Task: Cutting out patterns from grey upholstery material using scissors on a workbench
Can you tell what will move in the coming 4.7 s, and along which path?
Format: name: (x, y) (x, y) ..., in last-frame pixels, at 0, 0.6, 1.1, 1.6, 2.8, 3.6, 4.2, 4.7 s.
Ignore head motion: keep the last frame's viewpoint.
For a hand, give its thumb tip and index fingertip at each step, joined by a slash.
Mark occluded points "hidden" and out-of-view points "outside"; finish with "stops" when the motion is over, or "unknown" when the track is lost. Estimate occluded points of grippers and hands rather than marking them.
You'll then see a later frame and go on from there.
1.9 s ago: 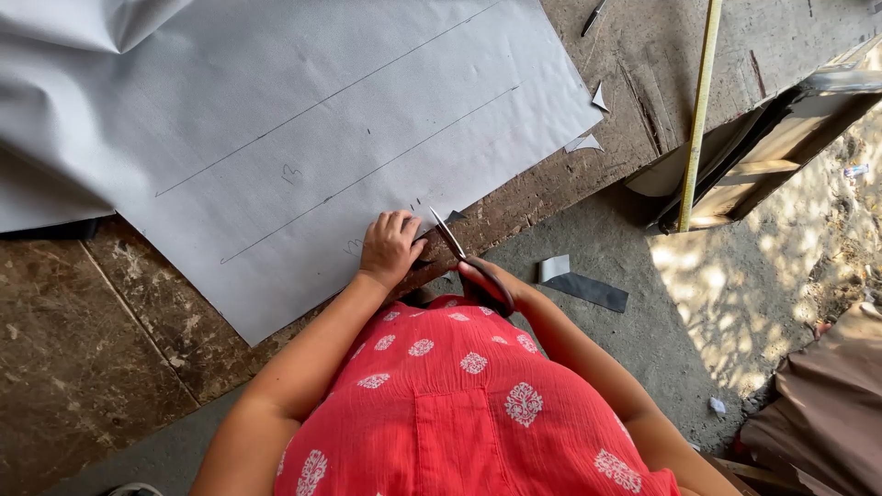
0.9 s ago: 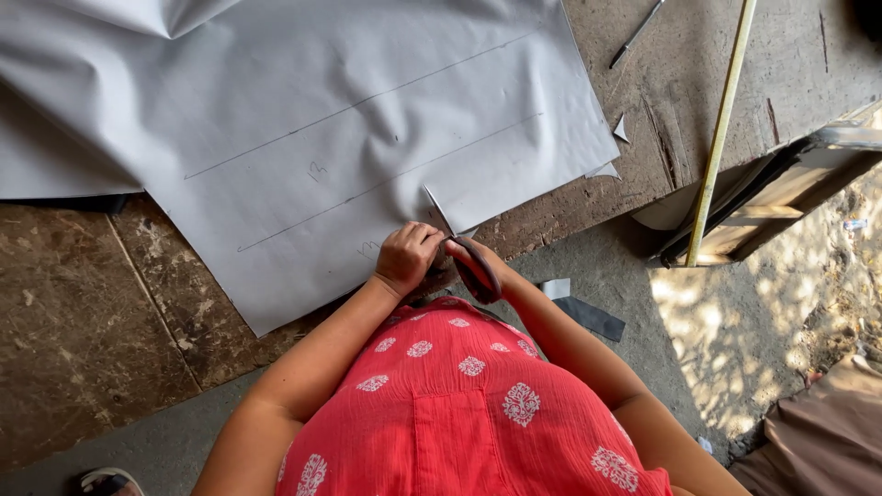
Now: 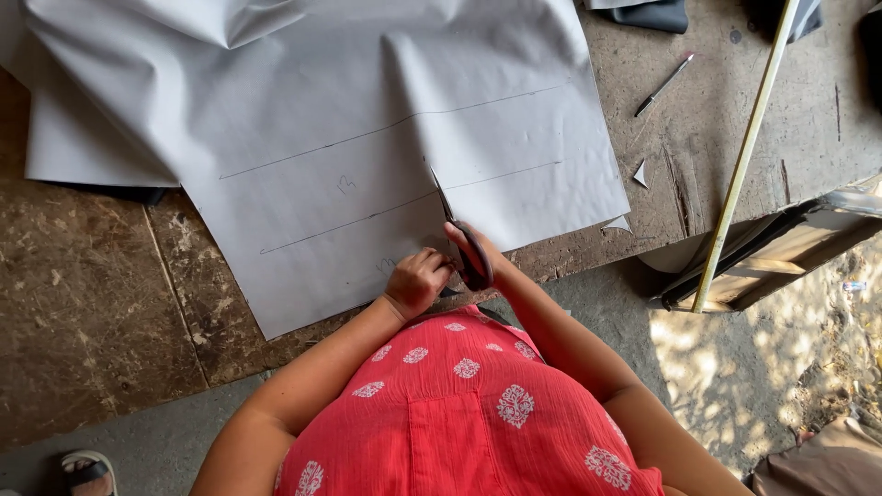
large scissors with dark handles: (455, 227) (444, 197) (432, 167) (441, 210) (452, 248) (422, 256) (383, 269) (344, 281)
large grey upholstery sheet: (338, 127) (334, 123) (338, 126) (335, 150) (335, 159) (334, 157) (342, 161) (340, 163)
left hand: (451, 266)/(449, 269) (451, 269)/(447, 274) (446, 279)/(446, 281) (429, 312)/(421, 313) (426, 277)/(423, 277) (428, 286)/(424, 288) (438, 299)/(431, 296) (437, 312)/(430, 310)
right hand: (447, 227)/(450, 242) (430, 188)/(437, 205) (415, 159)/(426, 178) (419, 208)/(440, 225) (446, 277)/(452, 258) (410, 280)/(414, 262) (372, 295)/(377, 273) (327, 313)/(349, 286)

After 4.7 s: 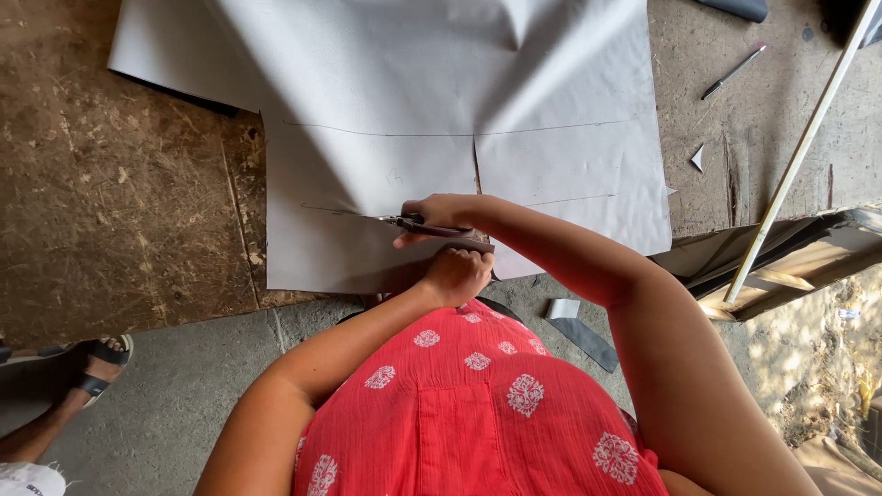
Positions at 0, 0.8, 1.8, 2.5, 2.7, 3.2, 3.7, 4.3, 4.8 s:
large scissors with dark handles: (409, 223) (358, 222) (316, 227) (752, 163) (665, 200) (678, 207) (623, 198) (650, 178) (632, 185)
large grey upholstery sheet: (407, 110) (416, 112) (415, 99) (387, 38) stops
grey upholstery strip with black reverse: hidden hidden (369, 274) (498, 196) (472, 179) (484, 180) (492, 183) (531, 195) (513, 191)
left hand: (487, 271)/(480, 268) (479, 291)/(473, 287) (489, 309)/(483, 306) (385, 172)/(393, 163) (417, 154)/(404, 153) (462, 176)/(436, 139) (473, 177)/(456, 159) (497, 174)/(490, 166) (478, 145)/(482, 142)
right hand: (394, 250)/(409, 231) (341, 253)/(365, 231) (293, 253)/(315, 233) (738, 164)/(724, 157) (651, 196)/(648, 199) (662, 202)/(664, 203) (606, 198)/(611, 195) (602, 187)/(632, 163) (582, 202)/(616, 173)

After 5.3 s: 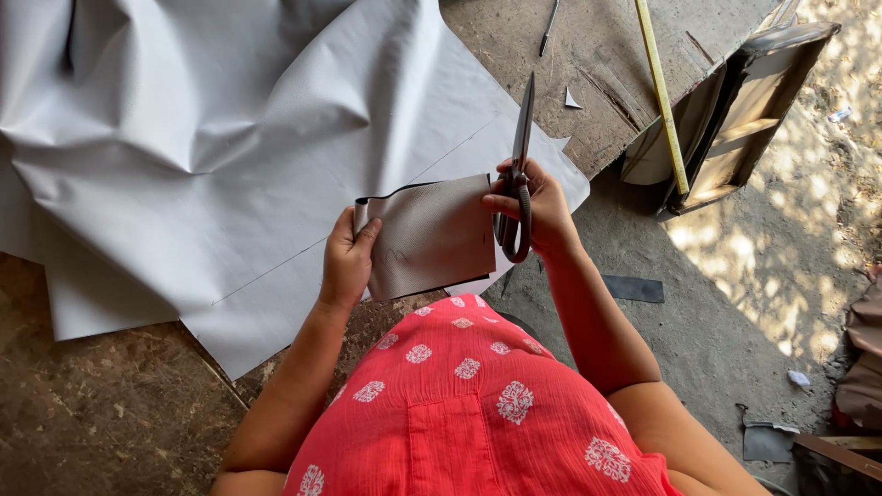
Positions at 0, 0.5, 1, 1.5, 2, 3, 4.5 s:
large scissors with dark handles: (518, 174) (506, 209) (534, 209) (534, 208) (479, 215) (471, 179) (468, 246)
grey upholstery strip with black reverse: (430, 237) (392, 236) (396, 232) (385, 258) (386, 260) (402, 241) (368, 146)
left hand: (376, 218)/(378, 216) (354, 242)/(328, 228) (389, 267)/(393, 259) (366, 258)/(335, 237) (362, 254)/(338, 236) (364, 234)/(354, 231) (360, 151)/(327, 149)
right hand: (482, 203)/(498, 172) (482, 226)/(497, 200) (508, 225)/(524, 203) (509, 223)/(524, 203) (462, 232)/(472, 210) (444, 201)/(457, 175) (449, 261)/(446, 237)

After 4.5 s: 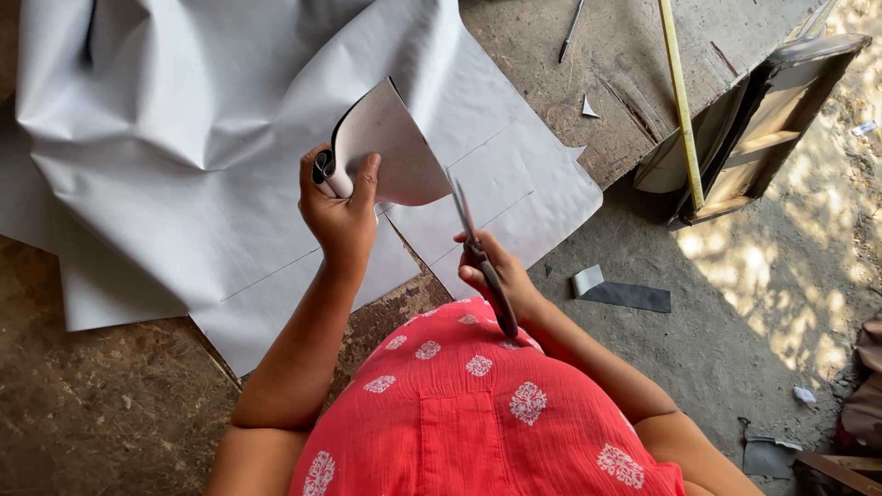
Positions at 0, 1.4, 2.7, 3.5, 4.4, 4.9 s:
large scissors with dark handles: (478, 254) (483, 249) (493, 236) (497, 248) (538, 227) (555, 211)
grey upholstery strip with black reverse: (383, 152) (410, 167) (438, 210) (434, 225) (455, 249) (396, 147)
left hand: (375, 156)/(342, 153) (401, 171)/(374, 163) (435, 212)/(407, 190) (433, 223)/(416, 194) (482, 241)/(471, 199) (333, 145)/(286, 127)
right hand: (458, 268)/(457, 243) (460, 268)/(467, 240) (475, 252)/(477, 222) (483, 272)/(475, 242) (522, 259)/(520, 223) (534, 225)/(540, 204)

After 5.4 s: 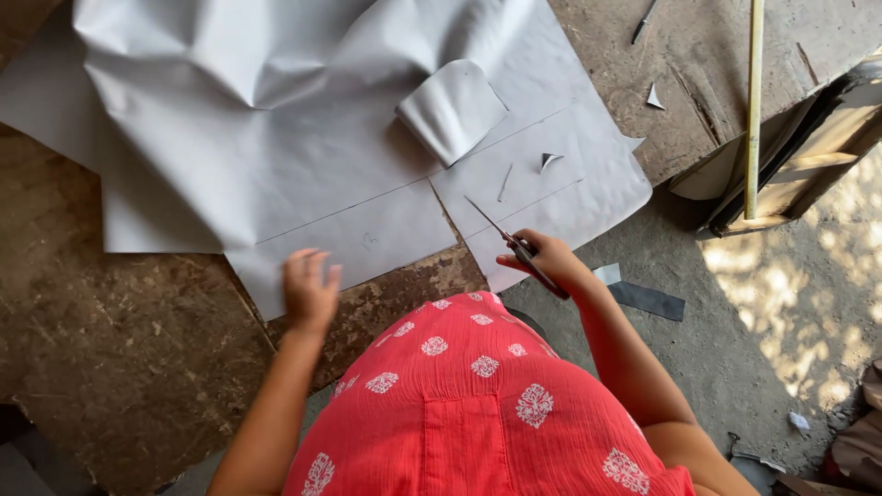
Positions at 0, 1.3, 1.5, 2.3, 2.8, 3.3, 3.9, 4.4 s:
large scissors with dark handles: (518, 247) (466, 177) (453, 185) (425, 210) (395, 231) (359, 241) (307, 256) (282, 260)
large grey upholstery sheet: (338, 121) (343, 137) (339, 136) (344, 156) (339, 163) (330, 166) (326, 149) (309, 157)
grey upholstery strip with black reverse: hidden hidden hidden hidden hidden hidden (337, 289) (324, 302)
left hand: (333, 265)/(325, 254) (449, 241)/(441, 239) (452, 243)/(444, 241) (447, 257)/(440, 257) (442, 276)/(435, 272) (442, 295)/(437, 291) (448, 311)/(447, 300) (435, 322)/(435, 320)
right hand: (498, 260)/(511, 249) (468, 202)/(472, 187) (450, 212)/(455, 198) (414, 236)/(424, 219) (383, 259)/(396, 237) (344, 269)/(360, 244) (294, 284)/(314, 261) (262, 284)/(288, 262)

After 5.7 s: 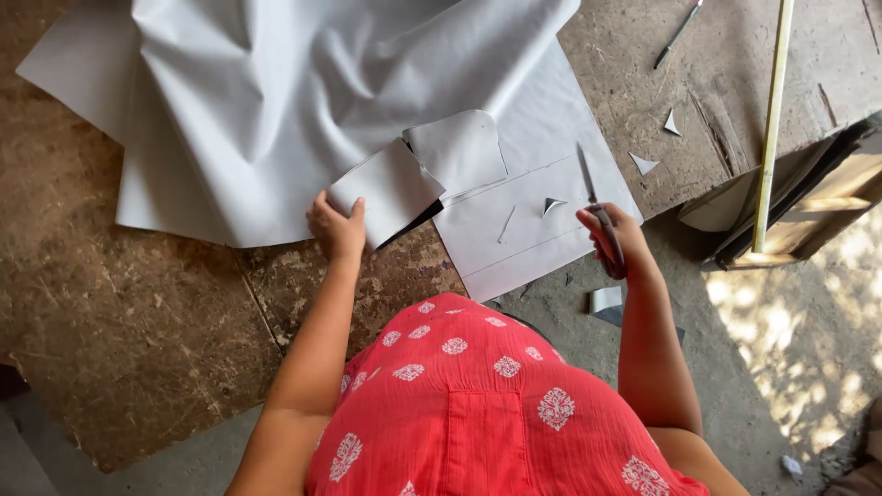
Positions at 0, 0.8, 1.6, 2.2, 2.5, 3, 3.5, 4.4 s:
large scissors with dark handles: (599, 216) (535, 208) (506, 177) (513, 176) (495, 178) (500, 133) (513, 166) (486, 256)
grey upholstery strip with black reverse: (386, 194) (376, 234) (399, 244) (400, 231) (411, 243) (422, 204) (399, 174) (403, 175)
left hand: (361, 202)/(324, 193) (348, 241)/(331, 225) (354, 245)/(350, 228) (354, 223)/(351, 212) (399, 247)/(399, 220) (419, 198)/(408, 190) (403, 186)/(400, 190) (376, 174)/(363, 179)
right hand: (576, 214)/(584, 215) (513, 216)/(523, 208) (460, 213)/(479, 180) (471, 212)/(487, 179) (452, 218)/(468, 181) (460, 169)/(477, 135) (484, 177)/(488, 168) (460, 289)/(472, 246)

